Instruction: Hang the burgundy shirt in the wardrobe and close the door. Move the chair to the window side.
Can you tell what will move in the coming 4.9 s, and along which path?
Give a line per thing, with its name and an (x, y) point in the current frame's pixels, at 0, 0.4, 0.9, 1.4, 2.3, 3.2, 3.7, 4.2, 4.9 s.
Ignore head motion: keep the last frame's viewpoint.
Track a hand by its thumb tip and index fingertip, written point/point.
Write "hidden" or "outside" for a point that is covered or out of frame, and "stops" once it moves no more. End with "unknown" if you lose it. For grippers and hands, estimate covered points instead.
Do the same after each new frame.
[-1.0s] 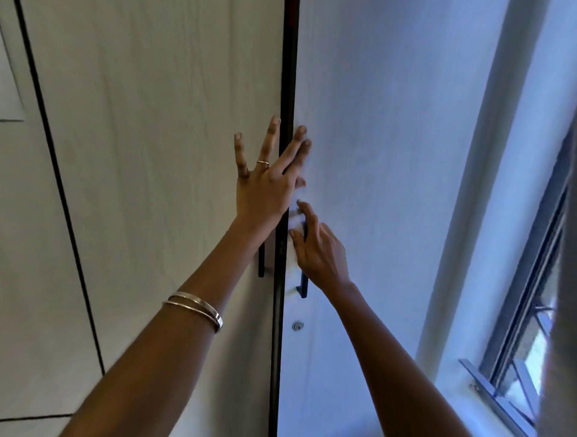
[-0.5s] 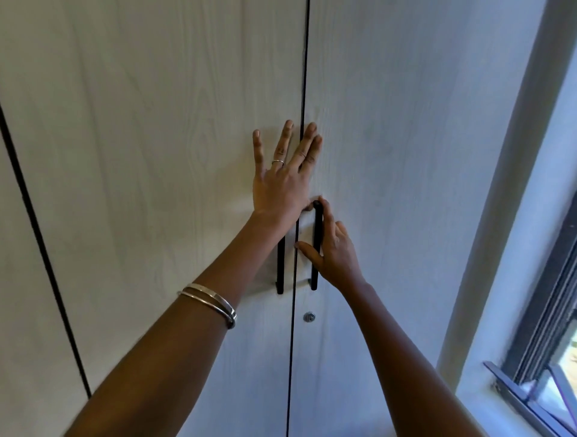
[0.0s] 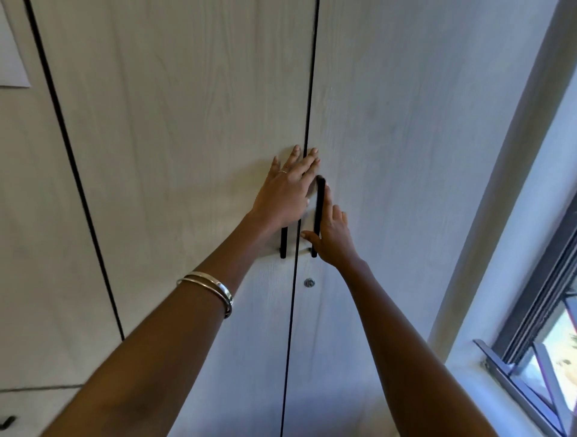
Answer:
left hand: (307, 195)/(317, 156) (242, 279)/(245, 252) outside unknown
right hand: (299, 233)/(326, 186) (282, 286)/(287, 252) outside outside outside outside outside outside unknown

